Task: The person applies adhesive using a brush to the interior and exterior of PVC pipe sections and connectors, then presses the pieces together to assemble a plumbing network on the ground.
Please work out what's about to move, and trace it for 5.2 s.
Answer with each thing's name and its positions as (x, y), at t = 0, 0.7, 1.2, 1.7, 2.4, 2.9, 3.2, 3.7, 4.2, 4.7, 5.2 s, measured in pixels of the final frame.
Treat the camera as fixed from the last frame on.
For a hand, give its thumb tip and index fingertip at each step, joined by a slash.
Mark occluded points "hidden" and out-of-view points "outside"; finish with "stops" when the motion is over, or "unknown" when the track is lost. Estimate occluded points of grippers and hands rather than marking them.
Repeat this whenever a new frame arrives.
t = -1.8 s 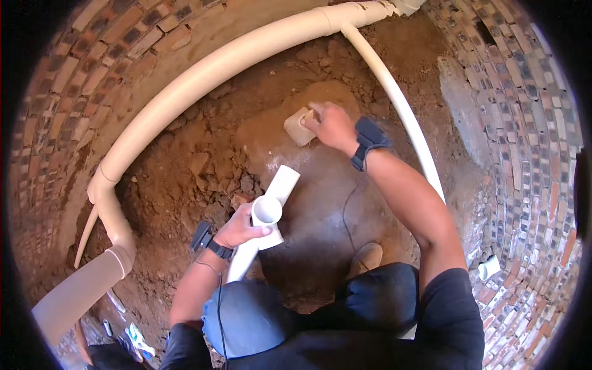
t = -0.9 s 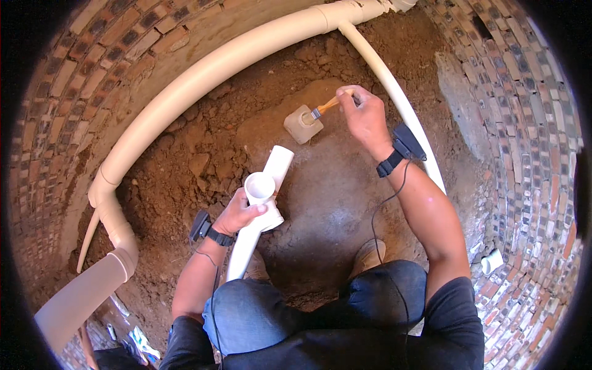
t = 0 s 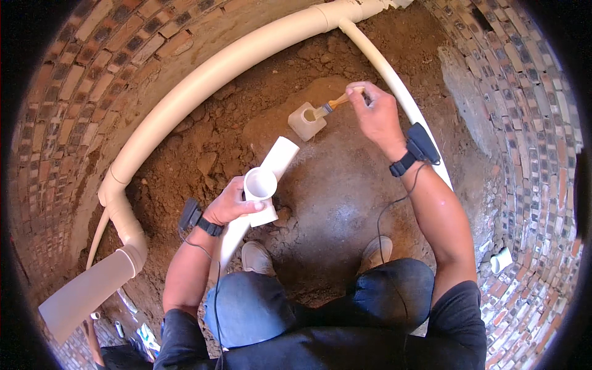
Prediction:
short white PVC pipe: (239, 225) (289, 172) (283, 184) (282, 183) (283, 166) (279, 166) (236, 235) (243, 212) (364, 146) (377, 202) (378, 216)
white PVC elbow fitting: (261, 194) (272, 204) (249, 212) (268, 216) (284, 198) (283, 197) (265, 199) (255, 165) (226, 143) (269, 182) (273, 198)
wooden-handled brush: (334, 104) (355, 141) (355, 156) (362, 165) (340, 193) (339, 166) (322, 108) (317, 111) (313, 114) (309, 118) (309, 118)
left hand: (262, 206)/(269, 181) (274, 222)/(283, 193) (251, 233)/(269, 195) (272, 235)/(280, 205) (292, 213)/(290, 184) (289, 211)/(283, 186) (271, 210)/(275, 187) (252, 177)/(271, 141) (244, 151)/(244, 129) (267, 199)/(275, 169) (270, 216)/(276, 192)
right hand: (349, 90)/(348, 89) (382, 123)/(374, 125) (392, 138)/(381, 139) (399, 136)/(387, 138) (369, 186)/(366, 174) (373, 143)/(365, 141) (336, 98)/(336, 94) (296, 209)/(290, 178) (379, 190)/(380, 157) (415, 226)/(410, 194) (412, 237)/(411, 203)

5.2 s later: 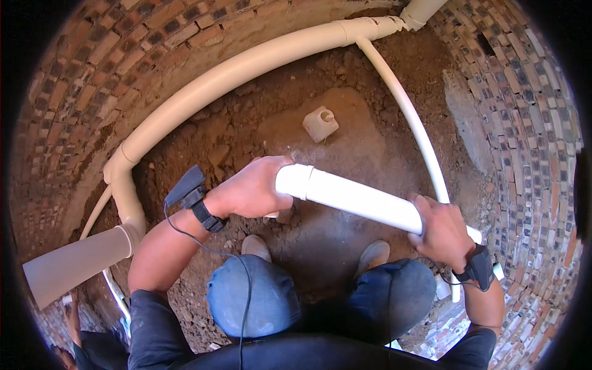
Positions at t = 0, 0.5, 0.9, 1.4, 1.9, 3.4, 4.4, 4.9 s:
short white PVC pipe: (384, 208) (391, 213) (392, 218) (390, 223) (390, 225) (395, 228) stops
white PVC elbow fitting: (291, 180) (295, 188) (294, 196) (296, 199) (297, 203) (312, 200) (322, 210) (329, 213)
left hand: (288, 196)/(294, 176) (292, 203)/(295, 189) (291, 212)/(294, 201) (294, 213)/(297, 198) (294, 218)/(298, 201) (311, 206)/(314, 190) (323, 226)/(335, 202) (327, 226)/(337, 203)
right hand: (414, 229)/(414, 197) (417, 230)/(417, 199) (419, 234)/(415, 202) (418, 238)/(416, 209) (418, 238)/(415, 212) (414, 243)/(412, 220) (408, 237)/(406, 215) (406, 240)/(407, 218)

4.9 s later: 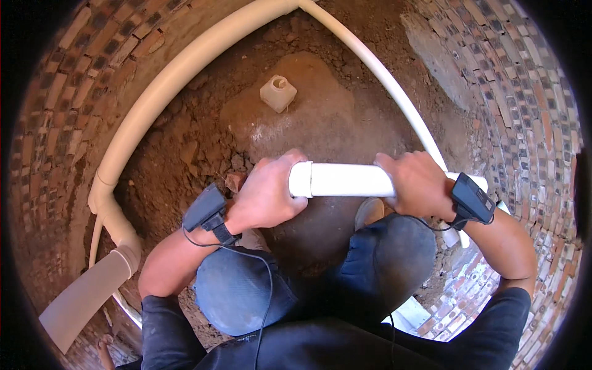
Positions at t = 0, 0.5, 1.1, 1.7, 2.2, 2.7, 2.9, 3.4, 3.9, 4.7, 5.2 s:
short white PVC pipe: (381, 181) (381, 187) (386, 186) (391, 183) (389, 184) (389, 189) (389, 190) (300, 21) (44, 216) (53, 122) hidden
white PVC elbow fitting: (299, 179) (300, 182) (302, 184) (295, 201) (293, 208) (300, 210) (304, 205) (200, 152) (91, 298) (84, 251) (138, 182)
left hand: (300, 194)/(306, 168) (299, 195)/(306, 170) (303, 199)/(307, 179) (302, 223)/(308, 213) (300, 231)/(307, 219) (303, 229)/(305, 214) (305, 224)/(304, 207) (232, 161)/(231, 126) (93, 289)/(79, 289) (87, 246)/(77, 222) (126, 146)/(204, 88)
right hand: (392, 192)/(388, 168) (391, 201)/(384, 177) (398, 197)/(392, 175) (396, 184)/(388, 172) (381, 184)/(372, 173) (379, 195)/(369, 182) (375, 193)/(365, 180) (295, 59)/(250, 31) (344, 93)/(317, 65) (318, 112)/(297, 81) unknown

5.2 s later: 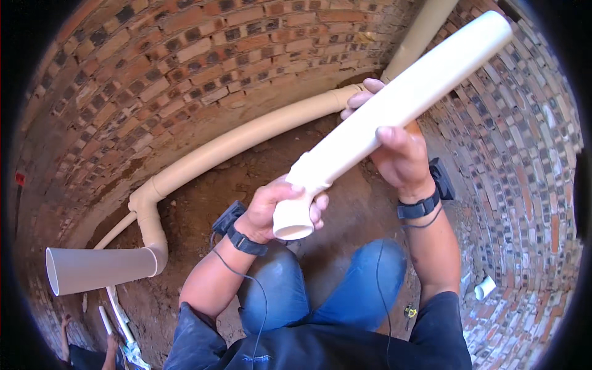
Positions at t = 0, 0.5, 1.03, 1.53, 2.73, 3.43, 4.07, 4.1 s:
short white PVC pipe: (407, 97) (403, 130) (412, 131) (255, 112) (162, 119) (265, 86) (435, 88) (438, 94)
white PVC elbow fitting: (298, 199) (349, 190) (356, 198) (297, 220) (192, 204) (288, 216) (330, 198) (334, 194)
left hand: (288, 182)/(325, 173) (359, 233)/(338, 156) (343, 209)/(348, 169) (298, 204)/(304, 193) (175, 181)/(198, 171) (265, 183)/(299, 182) (296, 195)/(320, 196) (302, 194)/(321, 193)
right hand: (383, 129)/(363, 82) (414, 123)/(396, 118) (416, 129)/(396, 122) (301, 250)/(304, 197) (202, 232)/(185, 175) (311, 179)/(274, 166) (349, 202)/(335, 166) (353, 195)/(343, 161)

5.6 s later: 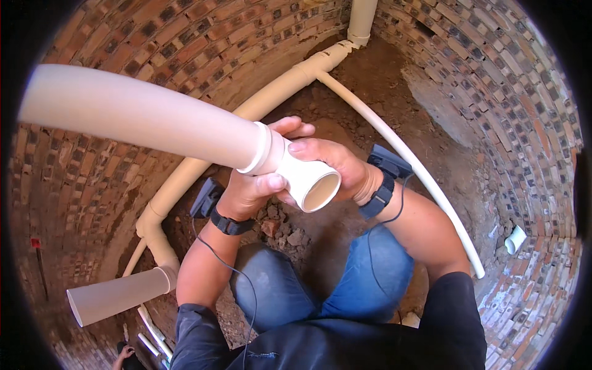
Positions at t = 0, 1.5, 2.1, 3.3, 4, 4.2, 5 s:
short white PVC pipe: (139, 116) (221, 120) (224, 116) (217, 105) (346, 75) (408, 79) (465, 129)
white PVC elbow fitting: (294, 171) (275, 172) (279, 167) (285, 167) (369, 153) (415, 167) (446, 201)
wooden-handled brush: hidden (306, 138) (311, 137) (323, 150) (427, 182) (459, 204) (489, 287)
left hand: (287, 176)/(295, 120) (271, 164)/(275, 165) (275, 160)/(277, 160) (282, 161)/(279, 154) (367, 144)/(367, 133) (415, 156)/(416, 144) (452, 195)/(448, 183)
right hand: (290, 137)/(262, 157) (313, 130)/(315, 130) (318, 132)/(319, 129) (343, 145)/(337, 145) (445, 179)/(440, 175) (485, 206)/(477, 201) (493, 299)/(492, 297)

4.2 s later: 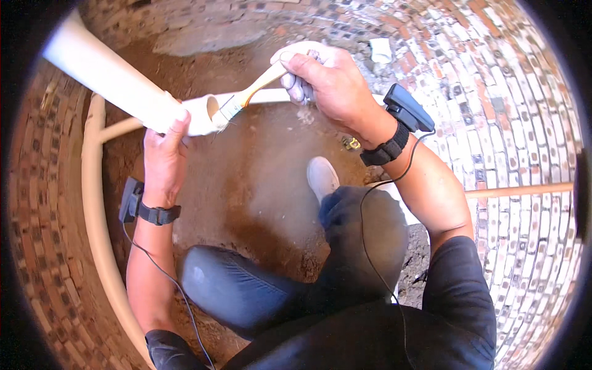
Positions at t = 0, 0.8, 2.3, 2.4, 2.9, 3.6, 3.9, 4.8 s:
short white PVC pipe: (106, 76) (218, 29) (262, 17) (262, 17) (275, 15) (279, 13) (266, 13) (262, 8)
white PVC elbow fitting: (194, 116) (274, 93) (293, 92) (294, 92) (302, 90) (306, 93) (297, 93) (305, 85)
wooden-handled brush: (252, 91) (400, 100) (387, 93) (383, 94) (377, 115) (390, 100) (389, 111) (394, 93)
left hand: (180, 111)/(177, 99) (272, 83)/(260, 79) (296, 80)/(281, 79) (297, 80)/(280, 80) (304, 78)/(291, 78) (311, 81)/(294, 81) (301, 81)/(285, 81) (304, 75)/(290, 72)
right hand: (285, 57)/(275, 63) (416, 103)/(413, 103) (396, 87)/(395, 91) (393, 87)/(391, 91) (387, 116)/(385, 116) (400, 100)/(397, 101) (401, 113)/(397, 114) (412, 93)/(405, 91)

